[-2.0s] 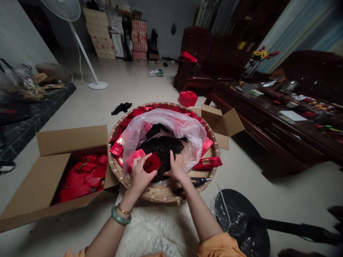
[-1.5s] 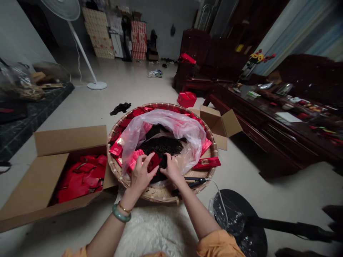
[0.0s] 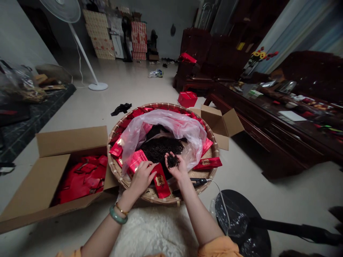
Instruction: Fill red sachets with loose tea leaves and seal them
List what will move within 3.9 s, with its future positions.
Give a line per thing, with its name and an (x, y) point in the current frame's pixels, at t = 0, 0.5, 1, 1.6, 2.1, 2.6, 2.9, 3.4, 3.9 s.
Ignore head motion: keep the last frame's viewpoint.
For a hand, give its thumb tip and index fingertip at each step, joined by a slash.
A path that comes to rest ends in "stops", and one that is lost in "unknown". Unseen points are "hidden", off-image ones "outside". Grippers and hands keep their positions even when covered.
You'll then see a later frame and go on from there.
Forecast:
red sachet with gold print: (160, 181) (156, 164) (159, 171) (158, 171) (158, 171) (157, 160) (157, 165) stops
handful of dark tea leaves: (172, 161) (175, 151) (170, 148) (166, 152) (165, 152) (160, 150) (160, 151) hidden hidden
left hand: (156, 170)/(158, 165) (156, 157)/(158, 158) (164, 160)/(165, 161) (163, 159)/(163, 159) (162, 160)/(163, 161) (155, 152)/(157, 153) (156, 158)/(158, 158) (157, 161)/(159, 160) (156, 161)/(157, 162)
right hand: (175, 155)/(172, 153) (179, 146)/(176, 143) (176, 140)/(172, 140) (172, 139)/(163, 140) (173, 137)/(165, 136) (163, 155)/(161, 139) (164, 160)/(160, 146) (162, 162)/(157, 154) (163, 162)/(161, 158)

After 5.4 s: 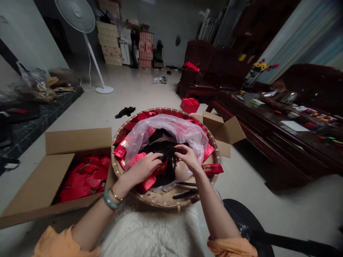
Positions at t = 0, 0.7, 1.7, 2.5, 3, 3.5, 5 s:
red sachet with gold print: (160, 168) (161, 169) (162, 171) (160, 174) (164, 164) (167, 171) (163, 185)
left hand: (157, 165)/(162, 165) (159, 165)/(164, 166) (157, 170)/(161, 169) (159, 169)/(162, 169) (164, 173)/(162, 171) (162, 168)/(165, 174) (174, 178)/(170, 172)
right hand: (176, 154)/(175, 148) (169, 161)/(158, 155) (169, 167)/(165, 167) (163, 172)/(164, 169) (170, 157)/(172, 153) (171, 162)/(172, 167) (159, 160)/(166, 164)

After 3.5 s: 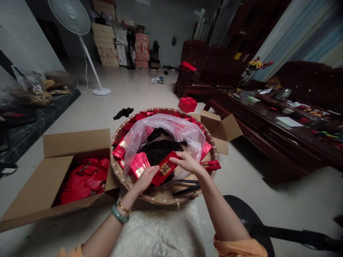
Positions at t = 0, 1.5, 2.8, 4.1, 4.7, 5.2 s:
red sachet with gold print: (165, 168) (161, 183) (159, 171) (163, 173) (166, 155) (174, 156)
left hand: (160, 166)/(164, 172) (172, 175)/(168, 170) (156, 162)/(164, 168) (160, 174)/(157, 173) (161, 156)/(159, 159) (171, 159)/(171, 159)
right hand: (169, 159)/(170, 165) (157, 159)/(165, 163) (164, 160)/(168, 161) (167, 175)/(170, 171) (185, 168)/(191, 158) (191, 158)/(183, 151)

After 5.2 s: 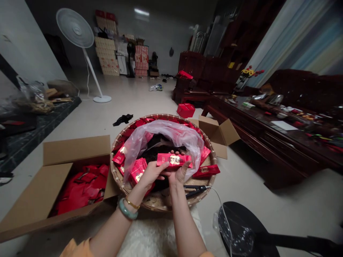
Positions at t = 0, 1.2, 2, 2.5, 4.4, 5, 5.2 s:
red sachet with gold print: (174, 161) (165, 156) (172, 160) (165, 162) (166, 171) stops
left hand: (171, 163)/(171, 164) (151, 161)/(153, 159) (159, 158)/(160, 160) (158, 161)/(160, 160) (156, 148)/(162, 145) (155, 147)/(157, 142) (155, 148)/(153, 142)
right hand: (190, 162)/(183, 156) (168, 157)/(167, 148) (188, 157)/(179, 153) (181, 156)/(186, 149) (166, 169)/(164, 170) (167, 168)/(162, 168) (167, 168)/(162, 166)

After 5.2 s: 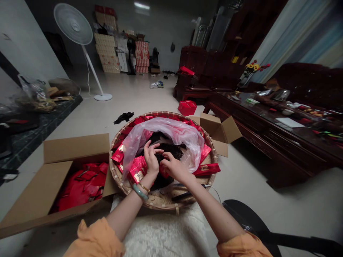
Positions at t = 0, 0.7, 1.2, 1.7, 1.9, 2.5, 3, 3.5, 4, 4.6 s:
red sachet with gold print: (164, 171) (163, 165) (158, 174) (159, 171) (159, 173) (158, 177) (159, 179) (157, 172) (154, 178) (158, 174)
left hand: (152, 146)/(151, 140) (162, 161)/(159, 148) (160, 161)/(163, 162) (159, 164)/(156, 162) (158, 164)/(157, 165) (159, 164)/(159, 164) (161, 167)/(161, 165) (161, 173)/(160, 159) (153, 178)/(154, 175) (156, 180)/(156, 180)
right hand: (165, 167)/(160, 165) (166, 161)/(164, 161) (164, 159)/(163, 158) (166, 157)/(165, 158) (166, 158)/(165, 159) (161, 161)/(163, 162) (162, 163)/(163, 165) (162, 170)/(161, 171) (159, 175)/(161, 174) (169, 159)/(162, 149)

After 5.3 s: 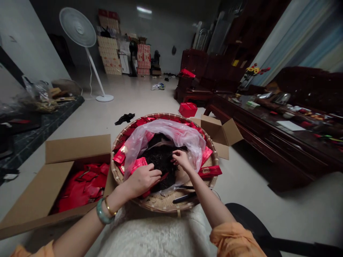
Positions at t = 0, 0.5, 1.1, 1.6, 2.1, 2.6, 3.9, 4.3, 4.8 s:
left hand: (160, 180)/(161, 180) (161, 171)/(162, 172) stops
right hand: (172, 155)/(172, 154) (174, 151)/(173, 149) (170, 165)/(166, 160) (166, 175)/(162, 167) (175, 158)/(173, 150) (169, 171)/(168, 171) (167, 172)/(165, 166) (167, 166)/(165, 155) (168, 166)/(169, 165)

